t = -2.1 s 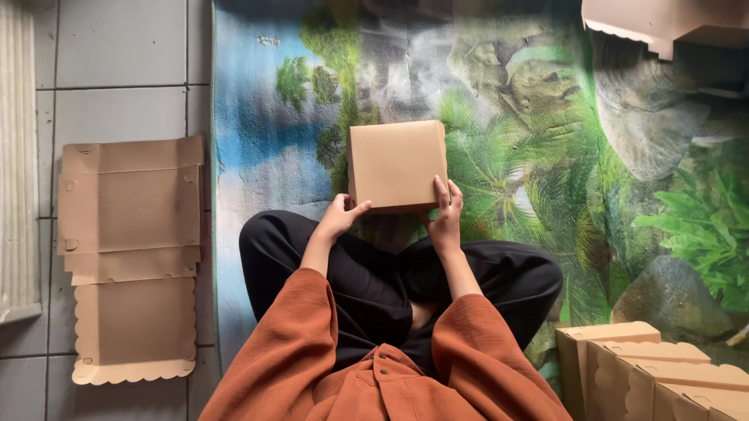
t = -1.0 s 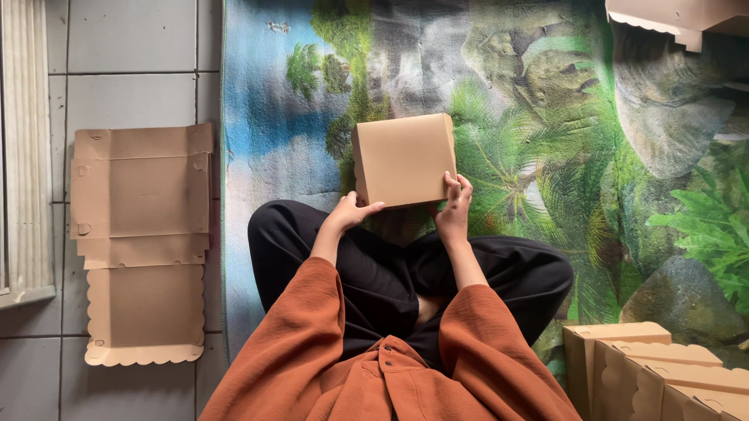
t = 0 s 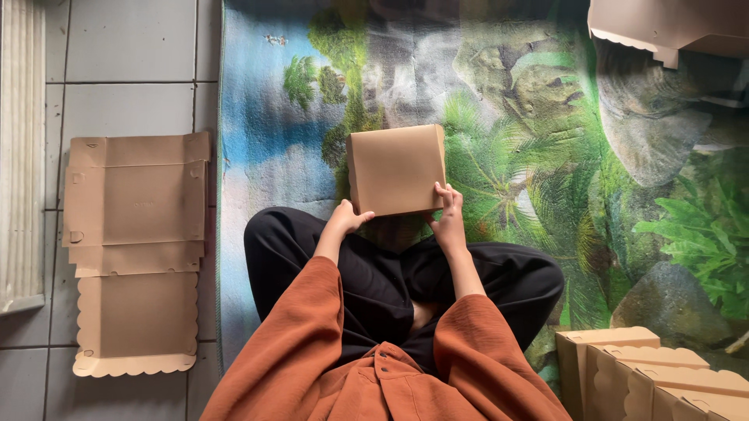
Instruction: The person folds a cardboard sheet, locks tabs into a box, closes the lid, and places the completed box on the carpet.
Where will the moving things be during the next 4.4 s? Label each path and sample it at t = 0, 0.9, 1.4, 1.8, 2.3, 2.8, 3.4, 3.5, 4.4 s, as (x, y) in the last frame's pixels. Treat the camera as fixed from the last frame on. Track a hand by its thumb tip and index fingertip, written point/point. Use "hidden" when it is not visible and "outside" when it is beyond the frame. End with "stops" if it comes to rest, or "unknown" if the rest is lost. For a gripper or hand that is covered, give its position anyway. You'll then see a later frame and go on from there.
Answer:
folded brown cardboard box: (397, 171) (395, 169) (387, 171) (384, 170) (381, 169) (378, 177) (368, 189) stops
left hand: (376, 214)/(351, 209) (370, 202)/(338, 174) (363, 201)/(323, 204) (397, 217)/(386, 221) (392, 207)/(381, 213) (391, 214)/(385, 213) (397, 225)/(378, 212) (398, 227)/(378, 213) (390, 219)/(373, 214)
right hand: (422, 215)/(436, 187) (416, 210)/(427, 202) (417, 215)/(418, 211) (417, 222)/(413, 211) (406, 219)/(407, 210) (416, 223)/(413, 215) (411, 227)/(409, 223) (410, 229)/(408, 225) (408, 237)/(417, 221)

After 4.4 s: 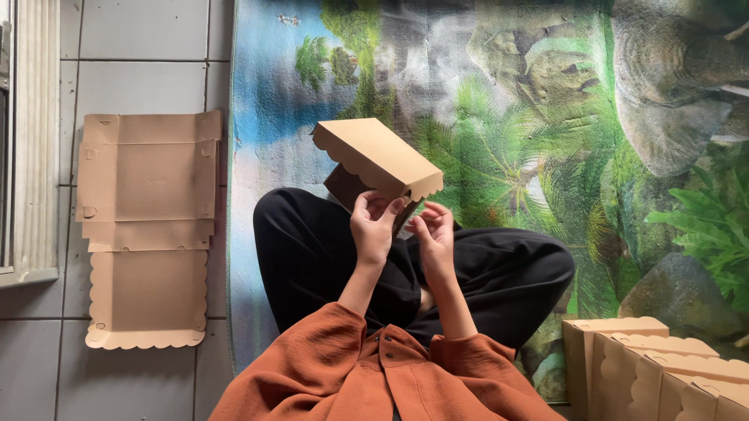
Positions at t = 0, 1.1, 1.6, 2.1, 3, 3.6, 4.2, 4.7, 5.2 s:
folded brown cardboard box: (376, 164) (394, 168) (400, 172) (404, 154) (399, 153) (395, 152) (396, 154) (397, 150) (560, 156)
left hand: (400, 199)/(383, 193) (344, 168)/(314, 169) (358, 179)/(343, 168) (367, 177)/(349, 168) (370, 188)/(343, 173) (370, 187)/(341, 178) (374, 203)/(345, 156) (348, 187)/(347, 154) (458, 195)/(454, 145)
right hand: (418, 217)/(427, 202) (427, 212)/(438, 201) (423, 223)/(440, 205) (438, 199)/(440, 172) (422, 199)/(437, 171) (421, 196)/(435, 172) (417, 212)/(431, 170) (433, 185)/(460, 169) (583, 216)/(592, 206)

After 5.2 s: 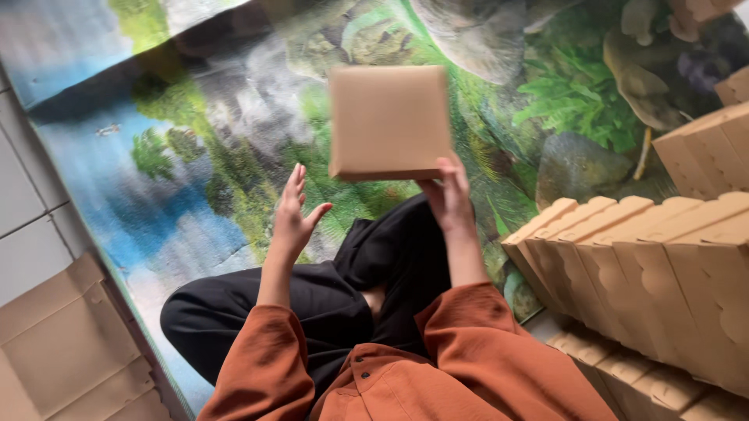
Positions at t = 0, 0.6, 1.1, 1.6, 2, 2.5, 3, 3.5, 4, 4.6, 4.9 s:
folded brown cardboard box: (390, 123) (504, 186) (497, 191) stops
flat scalloped cardboard sheet: (70, 357) (70, 357) outside outside outside outside outside outside (248, 179) (261, 153) (256, 155)
left hand: (329, 205)/(296, 166) (118, 360)/(102, 355) outside outside outside outside outside outside (127, 247)/(133, 245) (274, 235)/(246, 232) (270, 242)/(247, 234)
right hand: (439, 160)/(444, 147) (513, 229)/(502, 230) (456, 218)/(460, 209) (340, 234)/(333, 227) (296, 244)/(285, 239) (59, 383)/(98, 378) (25, 320)/(65, 333) (107, 236)/(131, 201) (408, 145)/(438, 121) (278, 281)/(275, 274) (343, 216)/(342, 204)

